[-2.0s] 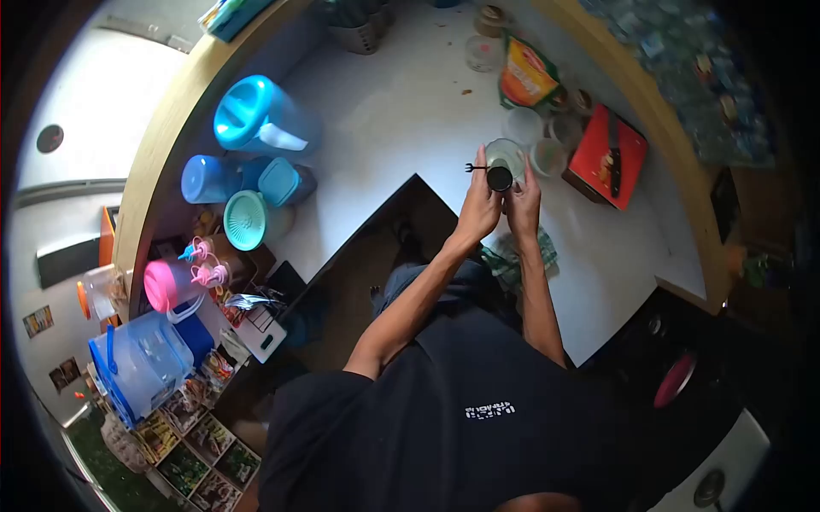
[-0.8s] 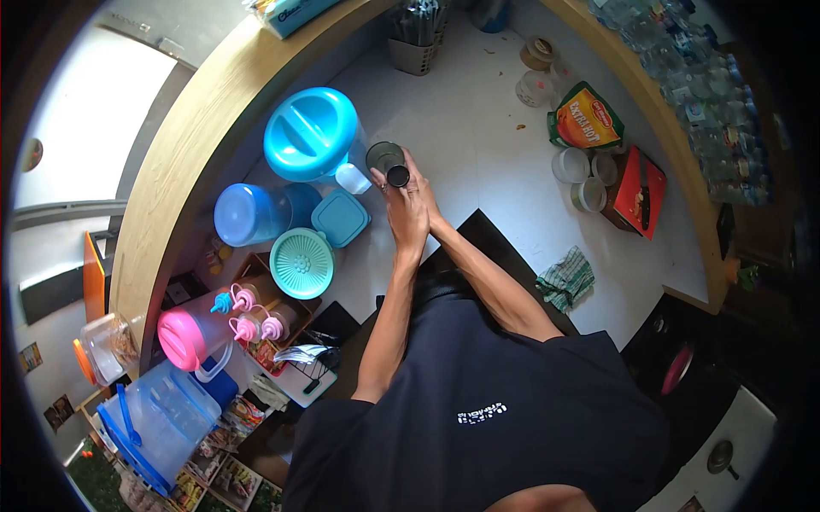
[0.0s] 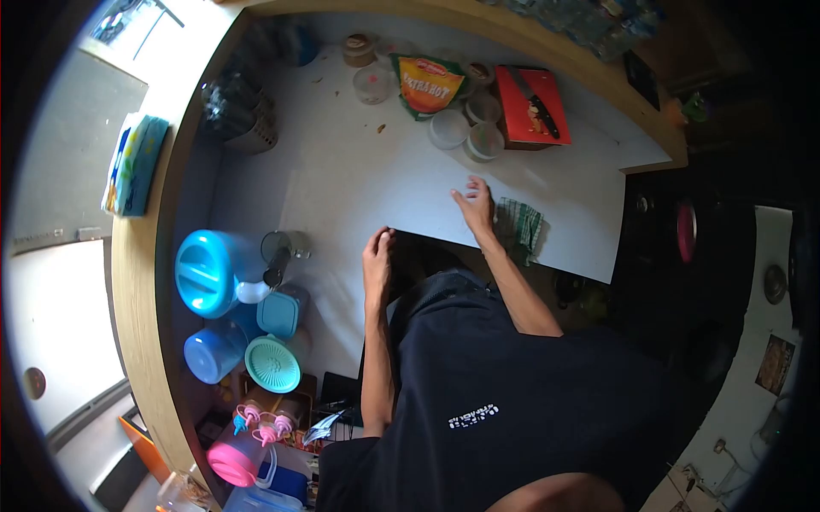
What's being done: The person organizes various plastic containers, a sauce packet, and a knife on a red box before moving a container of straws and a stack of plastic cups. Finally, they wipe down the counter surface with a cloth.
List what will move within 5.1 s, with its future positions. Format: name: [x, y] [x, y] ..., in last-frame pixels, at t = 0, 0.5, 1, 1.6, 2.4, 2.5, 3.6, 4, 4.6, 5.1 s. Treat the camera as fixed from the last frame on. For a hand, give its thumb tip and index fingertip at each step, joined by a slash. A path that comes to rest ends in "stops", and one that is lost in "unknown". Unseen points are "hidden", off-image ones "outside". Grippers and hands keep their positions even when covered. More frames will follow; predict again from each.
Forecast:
clear tub with greenish contents: [484, 142] [482, 143] [464, 173] [336, 329] [324, 360] stops
clear tub with whitish lid: [448, 129] [448, 129] [448, 129] [448, 129] [448, 129] [448, 129] [446, 130] [433, 158] [336, 312] [327, 326]
left hand: [385, 233]/[386, 227] [486, 155]/[470, 145] [463, 194]/[445, 184] [353, 354]/[344, 345] [342, 374]/[333, 375] [347, 371]/[339, 373] [446, 133]/[422, 132] [439, 177]/[412, 168] [360, 331]/[339, 334] [341, 341]/[325, 344]
right hand: [450, 193]/[469, 177] [472, 152]/[498, 133] [454, 194]/[480, 156] [354, 340]/[317, 315] [345, 363]/[315, 345] [351, 350]/[333, 328] [445, 147]/[463, 114] [438, 179]/[444, 137] [358, 321]/[323, 296] [346, 330]/[313, 308]

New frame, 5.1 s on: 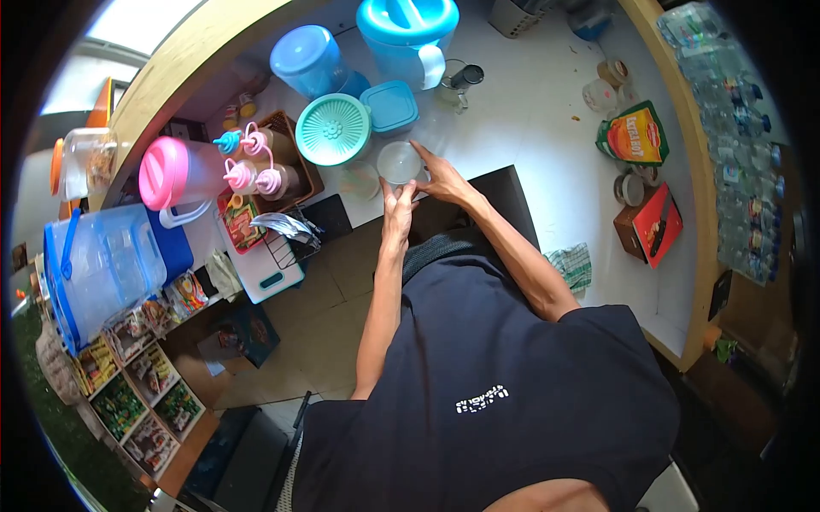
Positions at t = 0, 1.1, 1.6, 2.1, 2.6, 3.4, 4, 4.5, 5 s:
green and orange sauce pouch: [634, 136] [634, 136] [634, 141] [611, 151] [514, 151] [517, 112] [504, 94] stops
left hand: [413, 180]/[380, 172] [592, 165]/[583, 160] [638, 110]/[644, 97] [603, 123]/[613, 123] [485, 141]/[494, 135] [505, 117]/[510, 108] [540, 130]/[537, 118] [535, 167]/[537, 163] [608, 183]/[606, 173]
right hand: [412, 183]/[412, 139] [624, 207]/[623, 208] [648, 160]/[651, 158] [639, 166]/[641, 165] [559, 146]/[559, 145] [555, 93]/[550, 89] [524, 92]/[513, 82] [576, 132]/[561, 123] [616, 182]/[639, 206]

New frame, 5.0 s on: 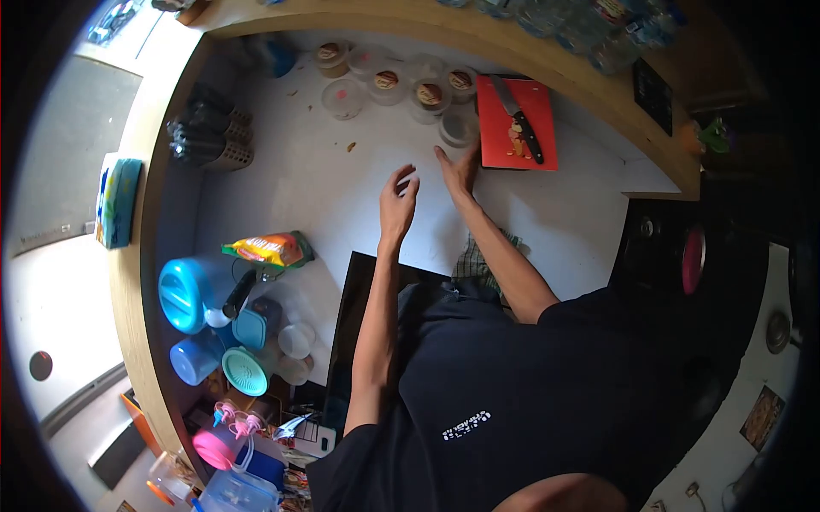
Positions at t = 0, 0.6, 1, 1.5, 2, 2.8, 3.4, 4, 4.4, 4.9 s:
clear tub with brownish contents: [457, 129] [445, 140] [375, 224] [303, 315] [302, 309] stops
labelled clear tub with pink scoop: [429, 96] [429, 96] [429, 96] [429, 96] [429, 96] [429, 96] [429, 96] [420, 97] [418, 140] [342, 278]
left hand: [416, 178]/[410, 165] [442, 154]/[422, 142] [391, 263]/[363, 245] [318, 344]/[313, 329] [304, 353]/[312, 340] [302, 375]/[304, 362] [332, 307]/[340, 296] [412, 117]/[390, 115] [419, 161]/[394, 150] [356, 313]/[340, 297]
right hand: [435, 147]/[481, 130] [431, 153]/[466, 133] [378, 248]/[385, 201] [315, 331]/[297, 294] [312, 326]/[294, 291] [356, 274]/[347, 263] [401, 191]/[410, 176] [405, 117]/[434, 87] [406, 163]/[436, 127] [355, 302]/[341, 256]

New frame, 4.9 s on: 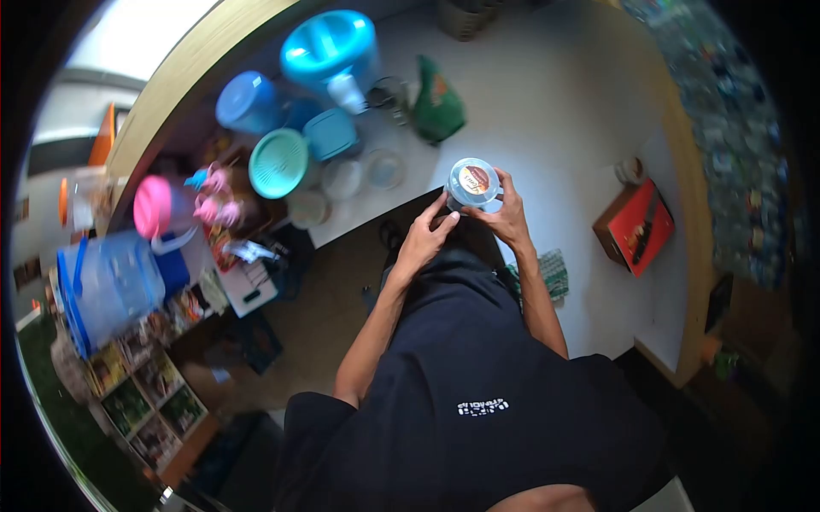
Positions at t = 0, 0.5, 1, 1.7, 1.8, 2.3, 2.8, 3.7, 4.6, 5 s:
clear tub with whitish lid: [341, 178] [341, 178] [341, 178] [341, 178] [341, 178] [338, 179] [343, 195] stops
labelled clear tub with pink scoop: [473, 183] [316, 211] [289, 219] stops
red box with knife on top: [638, 227] [638, 227] [638, 227] [638, 227] [638, 227] [638, 227] [638, 227] [643, 229] [634, 233] [638, 257]
left hand: [458, 217]/[445, 194] [324, 244]/[311, 226] [297, 240]/[291, 224] [302, 246]/[300, 228] [302, 245]/[301, 227] [306, 246]/[313, 236] [323, 246]/[335, 244] [457, 207]/[456, 208] [640, 228]/[637, 206] [641, 244]/[636, 226]
right hand: [462, 209]/[488, 169] [330, 234]/[326, 185] [301, 241]/[292, 201] [309, 243]/[303, 206] [308, 243]/[301, 205] [338, 206]/[325, 175] [363, 213]/[351, 158] [628, 220]/[651, 227] [652, 252]/[653, 259] [646, 274]/[649, 285]

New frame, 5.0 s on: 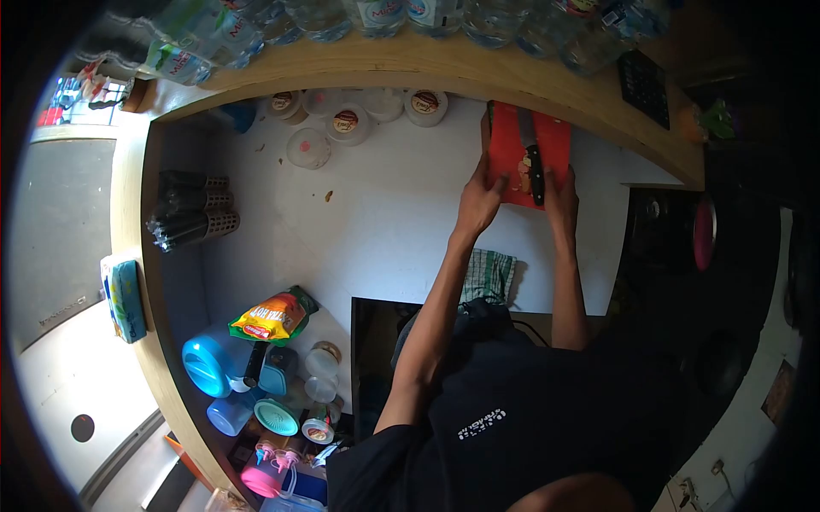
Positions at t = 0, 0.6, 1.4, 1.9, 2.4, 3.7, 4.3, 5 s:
labelled clear tub with pale contents: [425, 105] [425, 103] [345, 335] [315, 404] stops
clear tub with brown label: [347, 124] [347, 124] [347, 124] [347, 124] [347, 124] [344, 135] [350, 312] [316, 378]
left hand: [502, 173]/[485, 154] [411, 191]/[420, 183] [356, 364]/[340, 349] [340, 417]/[328, 409] [343, 410]/[342, 394] [349, 245]/[357, 231] [350, 336]/[333, 324] [334, 413]/[326, 394]
right hand: [548, 169]/[566, 164] [411, 119]/[439, 87] [360, 352]/[330, 322] [334, 407]/[297, 397] [330, 400]/[306, 384] [342, 160]/[342, 115] [360, 337]/[324, 308] [332, 392]/[296, 377]

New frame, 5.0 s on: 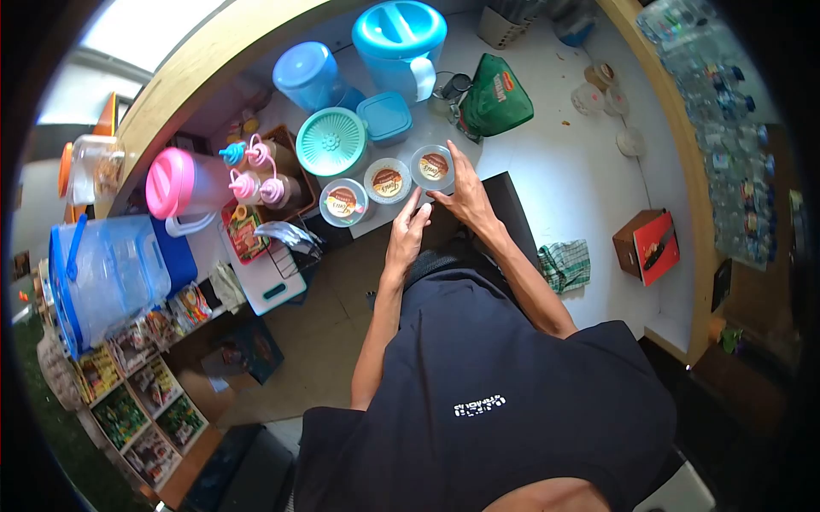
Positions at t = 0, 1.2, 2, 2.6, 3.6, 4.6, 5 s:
clear tub with white contents: [630, 141] [633, 146] [597, 162] [471, 162] [384, 181] stops
clear tub with pink spot: [588, 99] [588, 99] [588, 99] [588, 99] [588, 99] [589, 99] [595, 121]
left hand: [427, 204]/[418, 188] [635, 149]/[626, 145] [596, 156]/[584, 148] [474, 197]/[443, 168] [436, 226]/[438, 223] [589, 96]/[573, 89] [595, 120]/[582, 107]
right hand: [431, 193]/[449, 142] [625, 142]/[646, 153] [587, 161]/[623, 161] [466, 187]/[492, 126] [453, 171]/[456, 156] [581, 101]/[604, 99] [583, 126]/[611, 121]

